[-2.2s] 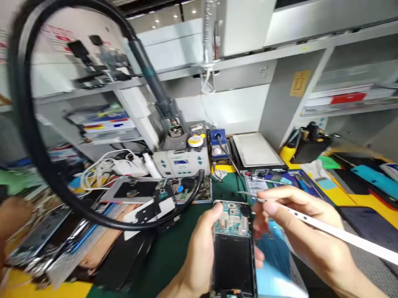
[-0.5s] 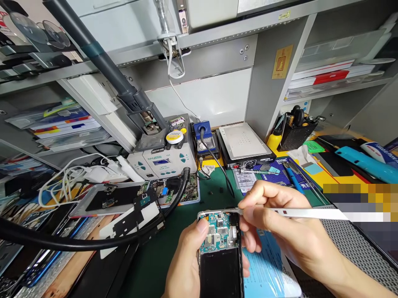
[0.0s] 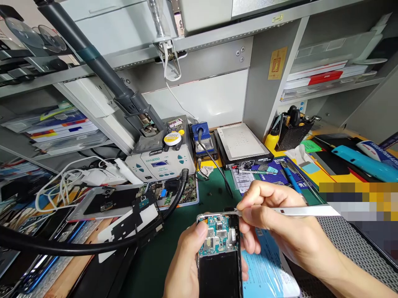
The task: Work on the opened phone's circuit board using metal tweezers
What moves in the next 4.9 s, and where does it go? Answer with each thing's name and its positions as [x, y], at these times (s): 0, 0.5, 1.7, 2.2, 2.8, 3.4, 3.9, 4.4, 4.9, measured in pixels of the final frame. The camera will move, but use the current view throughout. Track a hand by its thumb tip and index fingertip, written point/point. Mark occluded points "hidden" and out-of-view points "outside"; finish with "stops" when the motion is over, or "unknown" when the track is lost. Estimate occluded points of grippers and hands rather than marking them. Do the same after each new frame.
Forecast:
opened smartphone: [218, 259] [218, 260] [220, 260] [222, 263] [215, 261] [197, 252] [203, 249] stops
metal tweezers: [292, 211] [297, 212] [303, 210] [304, 195] [306, 194] [261, 263] [274, 259] [279, 238] [281, 246]
left hand: [204, 221]/[213, 219] [202, 220]/[220, 226] [208, 217]/[239, 235] [210, 218]/[244, 243] [195, 203]/[238, 231] [171, 207]/[213, 214] [178, 203]/[177, 197] [191, 212]/[190, 205] [188, 208]/[196, 198]
right hand: [241, 207]/[246, 217] [245, 211]/[253, 219] [248, 215]/[255, 218] [253, 212]/[257, 212] [248, 198]/[247, 199] [212, 248]/[216, 253] [213, 237]/[228, 259] [220, 229]/[236, 250] [220, 231]/[231, 249]

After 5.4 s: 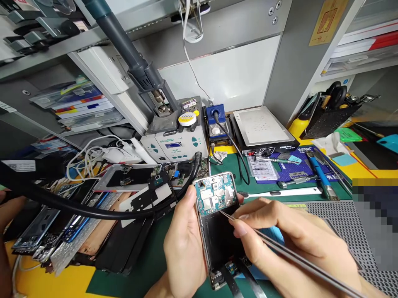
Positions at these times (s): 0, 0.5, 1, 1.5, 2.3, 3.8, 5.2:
opened smartphone: [221, 228] [219, 227] [219, 224] [216, 221] [212, 212] [215, 203] [224, 210]
metal tweezers: [289, 259] [262, 260] [276, 270] [270, 275] [274, 274] [295, 260] [310, 244]
left hand: [198, 182]/[214, 176] [194, 183]/[228, 185] [199, 178]/[229, 185] [197, 176]/[220, 174] [195, 176]/[226, 179] [196, 176]/[225, 167] [197, 176]/[231, 174]
right hand: [241, 220]/[240, 235] [244, 233]/[238, 241] [236, 224]/[235, 236] [244, 235]/[230, 226] [235, 228]/[228, 230] [239, 216]/[229, 212] [257, 206]/[246, 210]

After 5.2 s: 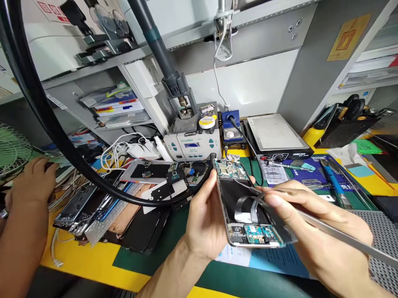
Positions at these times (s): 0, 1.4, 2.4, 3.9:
opened smartphone: [243, 201] [234, 205] [228, 197] [224, 194]
metal tweezers: [320, 226] [268, 236] [279, 239] [300, 242]
left hand: [217, 172]/[250, 171] [212, 174]/[261, 183] [208, 172]/[240, 174] [204, 169]/[240, 169]
right hand: [274, 198]/[265, 199] [263, 231]/[254, 224] [266, 232]/[253, 220] [277, 224]/[263, 219]

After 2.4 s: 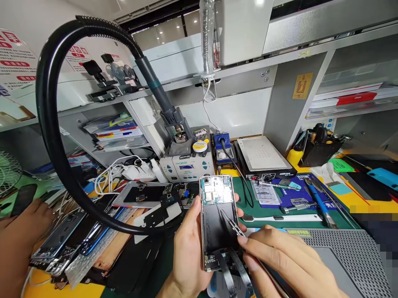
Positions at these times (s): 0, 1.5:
metal tweezers: [261, 265] [278, 266]
right hand: [250, 257]/[239, 245] [259, 249]/[247, 244]

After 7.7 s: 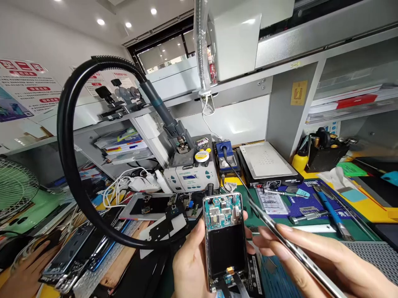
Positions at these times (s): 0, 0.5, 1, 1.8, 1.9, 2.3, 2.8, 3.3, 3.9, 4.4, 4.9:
opened smartphone: [225, 243] [236, 249] [239, 251] [240, 254] [241, 254] [242, 256] [243, 251] [242, 253] [241, 251] [242, 250] [244, 254]
metal tweezers: hidden hidden [345, 263] [337, 234] [337, 233] [342, 231] [336, 221] [331, 219] [339, 225] [349, 242] [362, 262]
left hand: [203, 216]/[234, 208] [212, 230]/[234, 210] [217, 230]/[235, 206] [221, 227]/[252, 230] [222, 226]/[252, 229] [226, 224]/[256, 230] [228, 224]/[256, 230] [228, 224]/[255, 231] [227, 221]/[250, 228] [228, 222]/[250, 221] [230, 224]/[248, 214]

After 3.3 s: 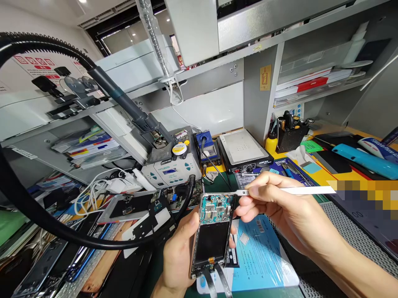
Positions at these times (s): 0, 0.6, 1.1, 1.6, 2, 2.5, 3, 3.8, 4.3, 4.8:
metal tweezers: [281, 191] [285, 196] [291, 209] [299, 223] [296, 209] [293, 193] [295, 192] [313, 227] [314, 227] [307, 197]
left hand: [199, 211]/[226, 212] [199, 208]/[222, 211] [200, 209]/[222, 204] [201, 211]/[219, 199] [203, 213]/[223, 202] [208, 220]/[230, 212] [209, 217]/[227, 205] [189, 206]/[225, 209] [191, 209]/[225, 211] [196, 211]/[230, 216]
right hand: [249, 186]/[250, 196] [251, 186]/[251, 197] [245, 194]/[246, 203] [246, 202]/[245, 208] [249, 195]/[250, 208] [256, 193]/[262, 203] [258, 194]/[262, 201] [252, 196]/[253, 206] [255, 199]/[255, 209] [265, 193]/[267, 202]

